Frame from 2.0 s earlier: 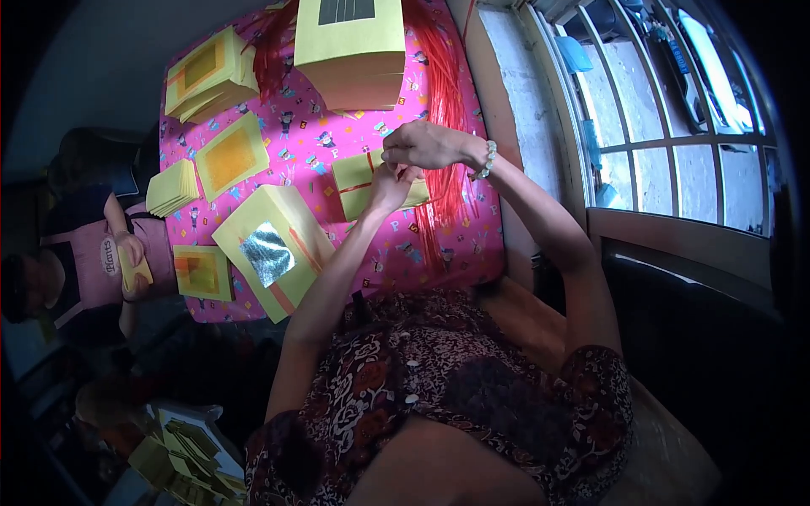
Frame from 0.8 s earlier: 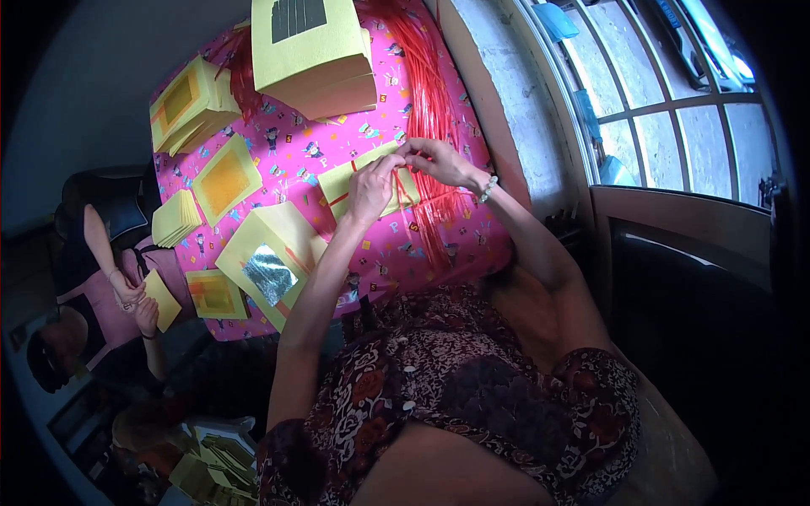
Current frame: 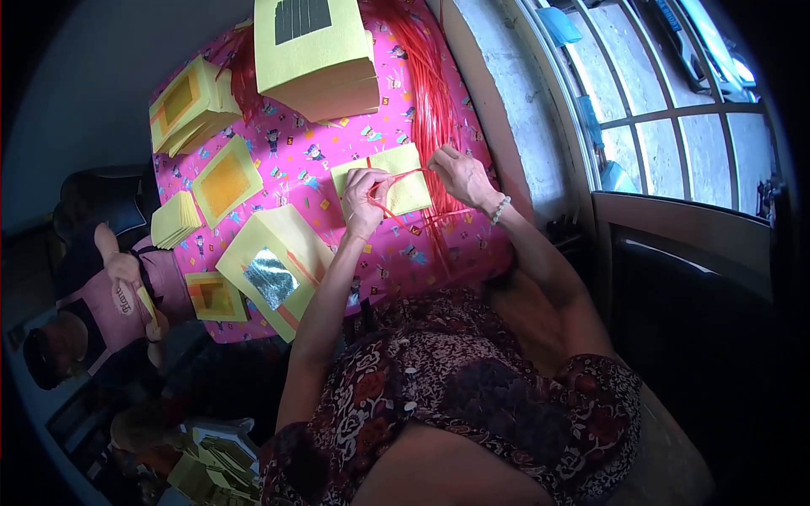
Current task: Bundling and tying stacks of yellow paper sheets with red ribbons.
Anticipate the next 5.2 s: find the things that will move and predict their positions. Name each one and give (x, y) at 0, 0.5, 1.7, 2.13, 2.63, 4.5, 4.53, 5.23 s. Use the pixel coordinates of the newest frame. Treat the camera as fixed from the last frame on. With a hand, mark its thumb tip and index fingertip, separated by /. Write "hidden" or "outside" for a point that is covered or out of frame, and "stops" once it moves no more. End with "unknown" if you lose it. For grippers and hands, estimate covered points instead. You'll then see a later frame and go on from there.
red plastic ribbon: (394, 180) (395, 182) (411, 179) (416, 175) (420, 171) (417, 184) (418, 185) (410, 181)
left hand: (390, 181)/(388, 179) (387, 182)/(387, 180) (416, 177)/(407, 178) (414, 168)/(407, 166) (416, 172)/(416, 170) (415, 177)/(410, 176) (414, 179)/(410, 177) (405, 179)/(411, 176)
right hand: (435, 167)/(436, 165) (441, 171)/(441, 168) (433, 168)/(434, 168) (441, 173)/(443, 170) (431, 170)/(435, 165) (428, 196)/(431, 192) (430, 194)/(432, 190) (419, 173)/(411, 167)

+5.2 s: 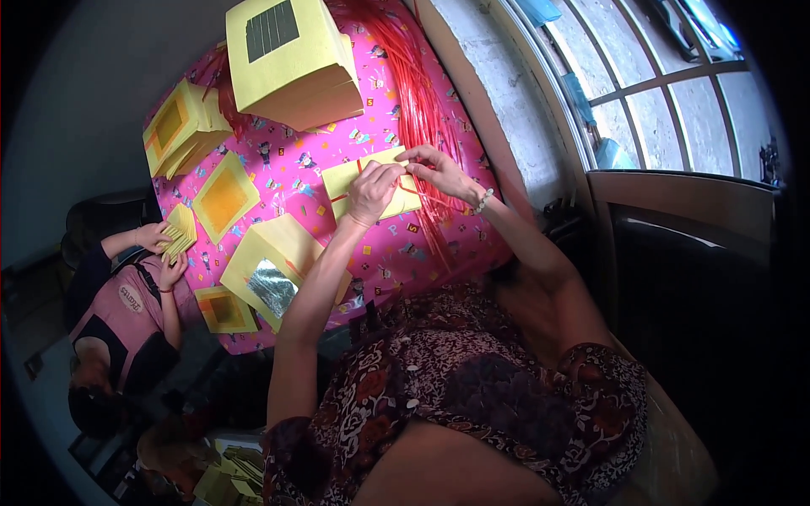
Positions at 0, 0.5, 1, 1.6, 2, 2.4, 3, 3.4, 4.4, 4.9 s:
small stack of plain yellow paper: (372, 188) (372, 188) (372, 188) (372, 188) (372, 188) (370, 187) (348, 172) (365, 186) (356, 190) (356, 190)
red plastic ribbon: (401, 180) (403, 179) (404, 176) (399, 181) (398, 177) (392, 171) (350, 141) (379, 166) (402, 144) (377, 160)
left hand: (396, 178)/(401, 174) (399, 174)/(401, 168) (399, 173)/(400, 169) (394, 183)/(390, 183) (376, 179)/(370, 170) (311, 186)/(325, 184) (293, 167)/(309, 167) (338, 198)/(319, 195) (375, 170)/(356, 145) (381, 181)/(347, 157)
right hand: (410, 170)/(402, 165) (408, 171)/(404, 166) (411, 172)/(415, 166) (445, 162)/(436, 155) (438, 159)/(440, 152) (417, 167)/(408, 172) (383, 124)/(384, 134) (406, 163)/(401, 157) (501, 69)/(496, 70) (391, 179)/(386, 171)

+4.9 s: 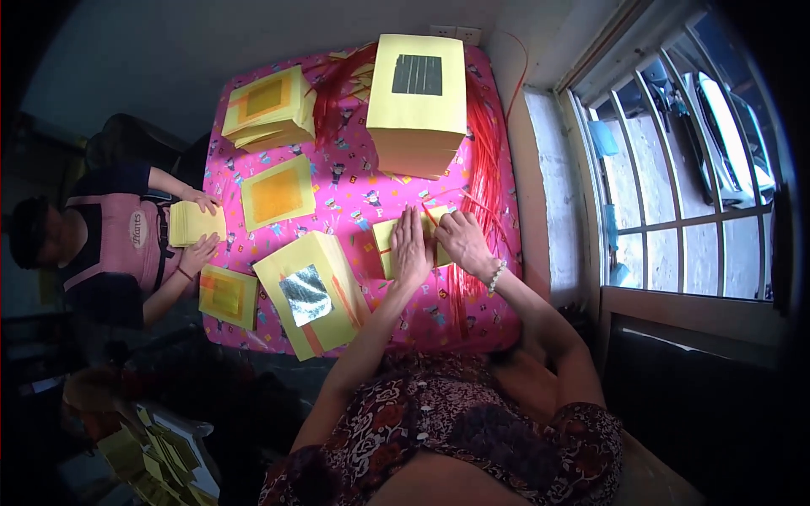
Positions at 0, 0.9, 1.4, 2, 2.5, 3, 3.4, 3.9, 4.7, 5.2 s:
red plastic ribbon: (434, 220) (435, 193) (410, 228) (410, 232) (407, 241) (403, 244) (401, 239) (400, 235) (405, 232) (408, 235)
left hand: (430, 239)/(412, 207) (437, 235)/(387, 209) (424, 239)/(391, 216) (392, 235)/(371, 216) (381, 225)/(388, 229) (377, 222)/(387, 228) (376, 220)/(384, 226) (376, 214)/(384, 227) (378, 218)/(387, 226) (383, 224)/(386, 227)
right hand: (441, 241)/(439, 232) (487, 150)/(478, 157) (419, 242)/(427, 238) (442, 216)/(461, 214) (441, 225)/(426, 231) (438, 225)/(422, 232) (437, 223)/(420, 232) (435, 214)/(419, 225) (440, 216)/(423, 225) (441, 221)/(427, 229)

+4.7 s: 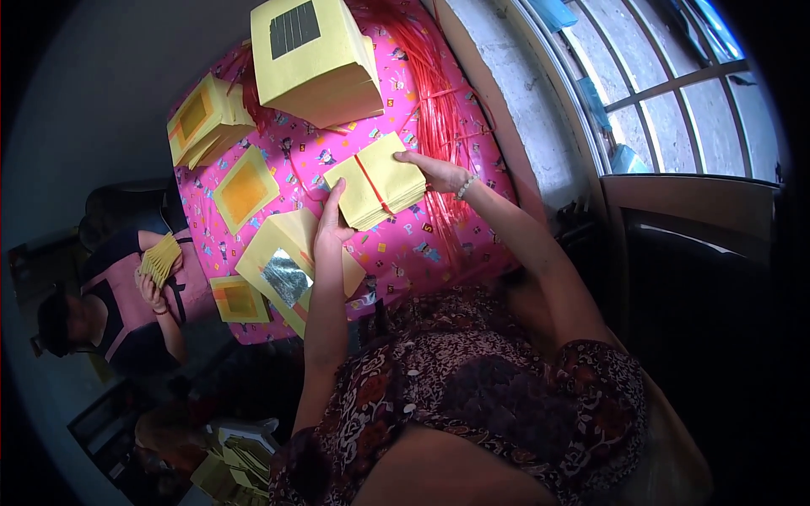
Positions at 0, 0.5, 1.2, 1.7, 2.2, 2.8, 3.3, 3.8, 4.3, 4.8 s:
small stack of plain yellow paper: (375, 181) (376, 183) (378, 186) (378, 184) (377, 181) (376, 185) (390, 197) stops
red plastic ribbon: (371, 183) (374, 185) (370, 181) (414, 135) (483, 86) (610, 30) (453, 292) (502, 368) hidden hidden
left hand: (338, 180)/(356, 182) (344, 184)/(356, 183) (357, 194)/(355, 186) (358, 186)/(352, 177) (358, 186)/(361, 179) (350, 182)/(356, 177) (373, 166)/(331, 149) (470, 215)/(474, 198) (455, 209)/(459, 196) (453, 211)/(457, 198)
right hand: (396, 155)/(388, 168) (399, 160)/(395, 171) (377, 193)/(386, 188) (409, 126)/(408, 135) (520, 60)/(517, 71) unknown

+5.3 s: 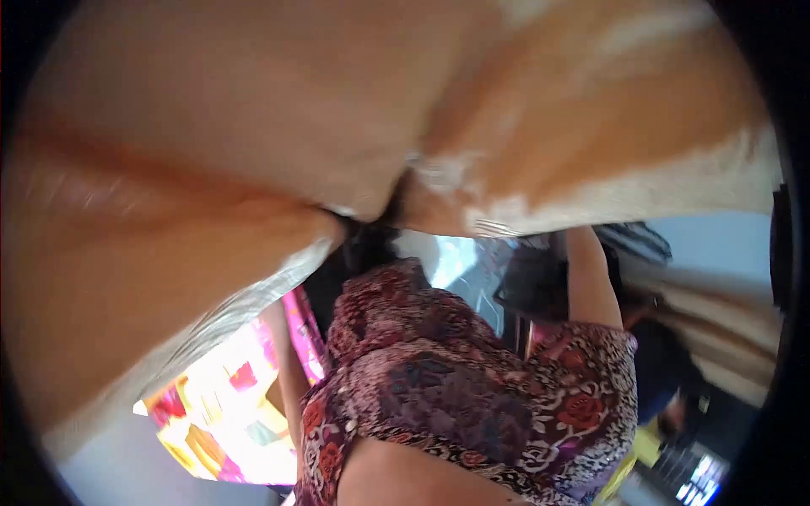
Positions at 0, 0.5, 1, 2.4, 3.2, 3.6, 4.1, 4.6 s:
red plastic ribbon: hidden hidden (174, 254) (152, 330) (223, 334) (227, 324) (246, 318) (256, 318)
left hand: (282, 276)/(271, 269) (265, 307)/(254, 300) (260, 336)/(252, 332) (133, 371)/(127, 362) (188, 350)/(193, 343) (192, 333)/(199, 330) (216, 322)/(223, 324) (237, 325)/(238, 330)
right hand: (558, 150)/(563, 152) (313, 276)/(319, 271) (178, 253)/(176, 252) (186, 298)/(179, 304) (253, 305)/(256, 313) (255, 305)/(258, 312) (272, 295)/(273, 302) (272, 297)/(272, 301)

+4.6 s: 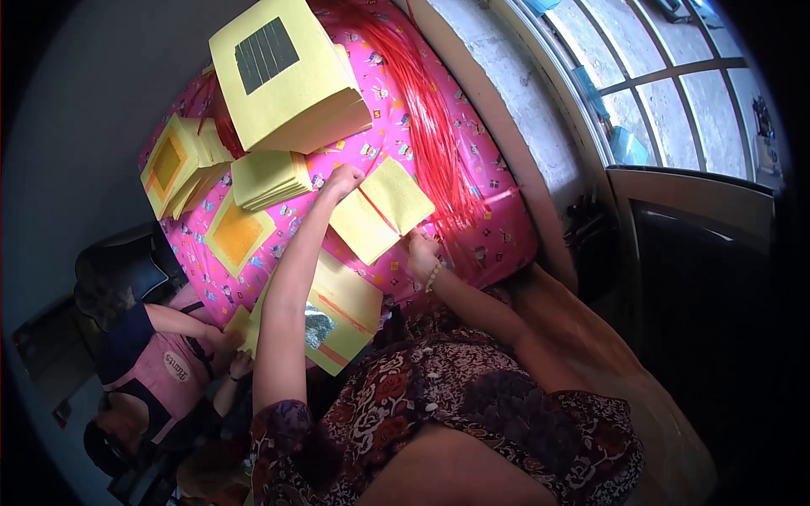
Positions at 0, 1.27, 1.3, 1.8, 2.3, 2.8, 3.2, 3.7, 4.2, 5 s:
small stack of plain yellow paper: (381, 210) (389, 219) (388, 220) (389, 227) stops
red plastic ribbon: (378, 210) (364, 191) (363, 193) (379, 203) (374, 205) (381, 217) (386, 218) (381, 216) (384, 220) (390, 230)
left hand: (358, 182)/(354, 187) (365, 207)/(372, 209) (365, 210)/(372, 212) (370, 221)/(374, 222) (372, 213)/(377, 214) (361, 209)/(366, 203) (350, 196)/(355, 199) (348, 192)/(350, 196) (355, 184)/(350, 190) (373, 191)/(372, 195)
right hand: (409, 226)/(407, 229) (413, 172)/(404, 169) (411, 174)/(402, 172) (402, 210)/(396, 206) (389, 216)/(384, 210) (407, 217)/(407, 217) (421, 250)/(419, 254) (420, 255)/(421, 260) (432, 261)/(430, 264) (424, 248)/(418, 252)

